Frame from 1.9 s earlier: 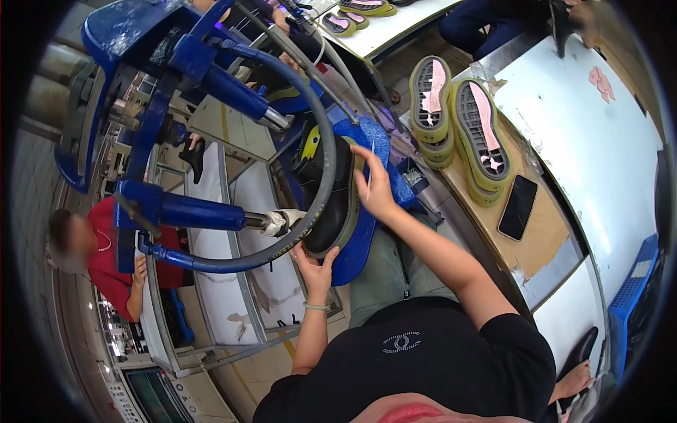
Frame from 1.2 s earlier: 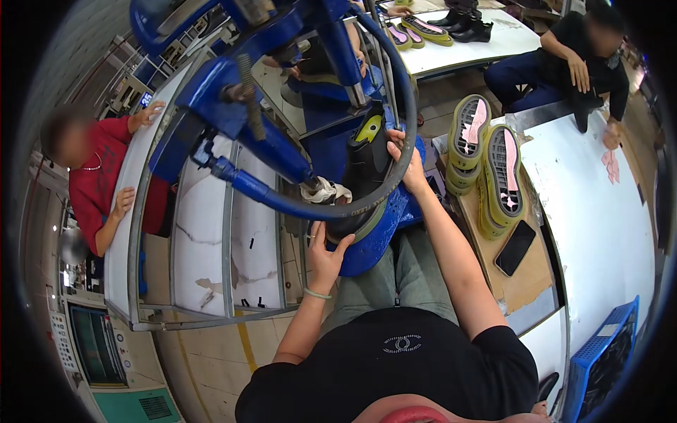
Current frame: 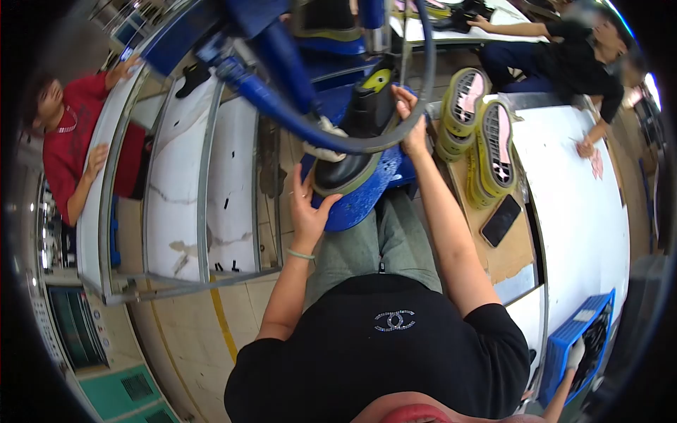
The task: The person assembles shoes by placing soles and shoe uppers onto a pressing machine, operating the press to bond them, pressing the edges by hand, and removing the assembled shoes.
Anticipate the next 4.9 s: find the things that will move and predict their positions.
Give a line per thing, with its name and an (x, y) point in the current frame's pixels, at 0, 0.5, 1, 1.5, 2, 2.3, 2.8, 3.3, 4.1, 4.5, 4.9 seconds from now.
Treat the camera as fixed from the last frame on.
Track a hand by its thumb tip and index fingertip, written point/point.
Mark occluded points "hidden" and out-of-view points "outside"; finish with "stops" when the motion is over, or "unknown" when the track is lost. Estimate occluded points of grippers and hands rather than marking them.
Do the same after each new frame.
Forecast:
black ankle boot upper on yellow last: (360, 129) (355, 129) (355, 134) (358, 132) (362, 127) (361, 129) (347, 128) (347, 128) (367, 160) (354, 136) (349, 131)
olive green rubber sole: (372, 164) (369, 167) (378, 150) (383, 148) (384, 144) (377, 158) (355, 159) (357, 156) (383, 180) (353, 158) (351, 156)
blue swivelling press platform and frame: (381, 178) (380, 179) (381, 175) (385, 172) (385, 168) (379, 174) (353, 175) (356, 173) (386, 181) (353, 171) (351, 170)
thin silver marking pen: hidden hidden hidden (415, 132) (448, 131) (436, 121) (431, 136) (427, 138) (408, 165) (429, 167) (430, 162)
left hand: (339, 196)/(300, 165) (334, 194)/(288, 162) (334, 194)/(290, 163) (330, 194)/(289, 162) (290, 191)/(283, 181) (290, 171)/(283, 164) (286, 140)/(285, 132) (290, 131)/(294, 127) (369, 216)/(376, 205) (428, 189)/(432, 183) (361, 196)/(365, 200)
right hand: (399, 102)/(398, 88) (402, 106)/(402, 92) (402, 106)/(410, 89) (414, 133)/(435, 96) (448, 137)/(446, 123) (437, 124)/(433, 118) (435, 138)/(432, 129) (427, 142)/(424, 134) (413, 170)/(401, 162) (434, 177)/(426, 163) (435, 173)/(425, 156)

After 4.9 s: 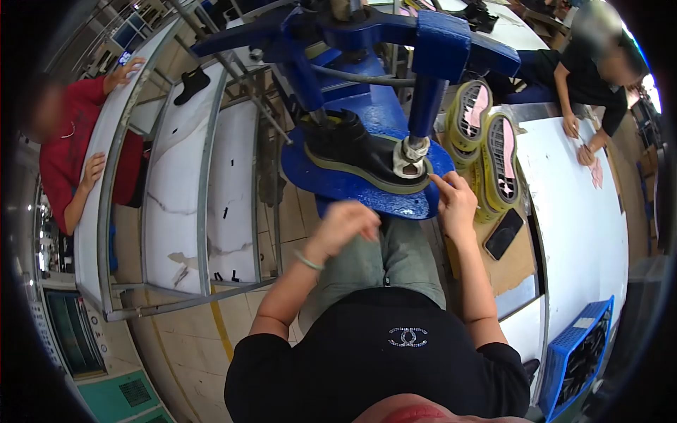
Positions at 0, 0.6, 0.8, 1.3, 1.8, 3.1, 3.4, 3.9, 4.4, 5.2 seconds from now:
black ankle boot upper on yellow last: (358, 150) (358, 152) (358, 156) (372, 163) (373, 186) (338, 170) (259, 209) (165, 213) (165, 212) hidden
olive green rubber sole: (360, 176) (358, 172) (365, 175) (377, 181) (355, 189) (358, 165) (358, 165) (358, 165) (358, 165) (368, 164)
blue swivelling press platform and frame: (360, 190) (362, 188) (369, 190) (380, 202) (349, 201) (356, 187) (356, 187) (356, 187) (356, 187) (372, 179)
thin silver marking pen: (439, 182) (432, 175) (422, 161) (390, 168) hidden (430, 200) (422, 205) (426, 204) (428, 189) (432, 199)
left hand: (371, 217)/(373, 221) (286, 172)/(282, 155) (293, 212)/(288, 193) (334, 256)/(338, 243) (395, 252)/(398, 245) (386, 172)/(326, 149) (267, 205)/(248, 174) (162, 205)/(149, 204) (177, 209)/(166, 206) (350, 248)/(336, 230)
right hand: (443, 192)/(434, 176) (433, 184)/(430, 169) (423, 169)/(420, 155) (396, 169)/(390, 161) (415, 207)/(406, 198) (434, 188)/(422, 174) (432, 188)/(421, 176) (431, 187)/(422, 174) (429, 189)/(423, 179) (433, 205)/(428, 189)

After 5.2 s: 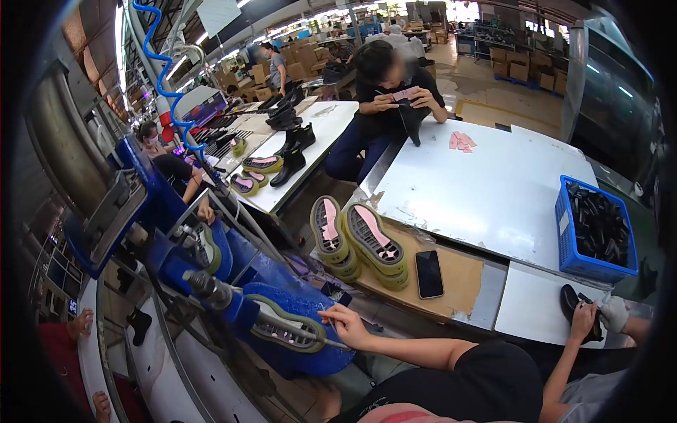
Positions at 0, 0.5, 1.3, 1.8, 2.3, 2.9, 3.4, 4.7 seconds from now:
black ankle boot upper on yellow last: (411, 118) (411, 118) (411, 118) (411, 118) (411, 118) (414, 193) (437, 194) (240, 345)
olive green rubber sole: (281, 325) (285, 327) (284, 323) (284, 323) (283, 327) (281, 322) (274, 327) (263, 354)
blue swivelling press platform and frame: (288, 333) (291, 338) (290, 340) (289, 341) (291, 338) (294, 322) (282, 330) (264, 367)
thin silver marking pen: (330, 316) (330, 313) (331, 310) (330, 308) (350, 295) hidden hidden hidden
left hand: (330, 383)/(310, 378) (349, 371)/(343, 361) (358, 358)/(351, 345) (358, 359)/(350, 346) (354, 359)/(348, 350) (360, 365)/(356, 353) (337, 360)/(344, 351) (263, 362)/(235, 360)
right hand: (335, 319)/(320, 313) (336, 315)/(321, 310) (335, 312)/(322, 307) (337, 311)/(322, 307) (350, 295)/(345, 281) (404, 184)/(427, 183) (440, 179)/(441, 183) (262, 336)/(243, 317)

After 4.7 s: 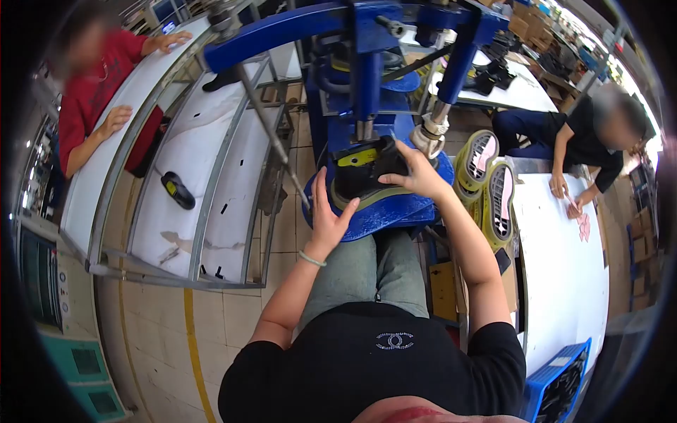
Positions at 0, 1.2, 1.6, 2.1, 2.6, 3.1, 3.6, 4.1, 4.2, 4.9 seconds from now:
black ankle boot upper on yellow last: (372, 169) (413, 162) (391, 164) (398, 162) (404, 164) (445, 171) (446, 177) (445, 173) (447, 172) (435, 161)
olive green rubber sole: (376, 196) (392, 192) (387, 192) (390, 190) (387, 191) (382, 192) (400, 206) (413, 181) (414, 180) (398, 199)
blue swivelling press platform and frame: (381, 211) (393, 205) (387, 210) (389, 208) (387, 208) (382, 206) (402, 219) (416, 196) (419, 195) (403, 212)
thin silver marking pen: hidden (450, 169) (447, 171) (447, 171) (451, 187) (461, 218) (408, 209) (391, 212) (390, 211) (443, 176)
left hand: (355, 200)/(330, 173) (367, 199)/(351, 177) (364, 201)/(341, 172) (359, 198)/(343, 176) (343, 205)/(317, 174) (386, 227)/(377, 201) (371, 225)/(358, 197) (352, 216)/(349, 190) (353, 216)/(350, 189) (358, 218)/(350, 186)
right hand: (385, 180)/(386, 148) (425, 179)/(434, 150) (424, 179)/(435, 151) (424, 179)/(434, 150) (434, 192)/(448, 164) (445, 215)/(452, 196) (401, 209)/(414, 184) (394, 214)/(410, 191) (394, 214)/(410, 191) (433, 167)/(439, 156)

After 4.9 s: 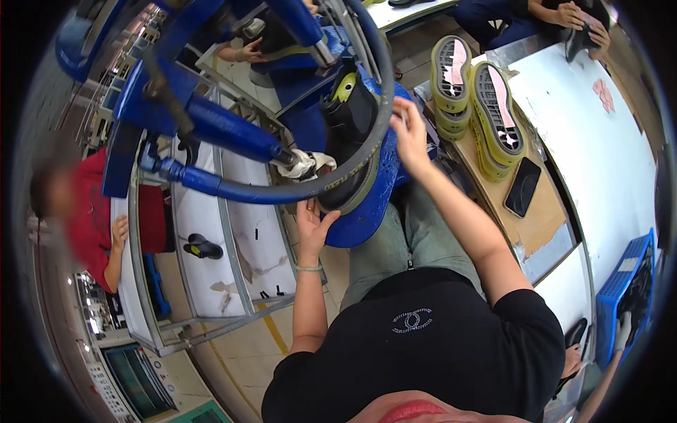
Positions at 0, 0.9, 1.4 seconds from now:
olive green rubber sole: (370, 169) (371, 176) (372, 152)
right hand: (389, 117)/(390, 101) (371, 83)/(364, 84) (394, 103)/(387, 94)

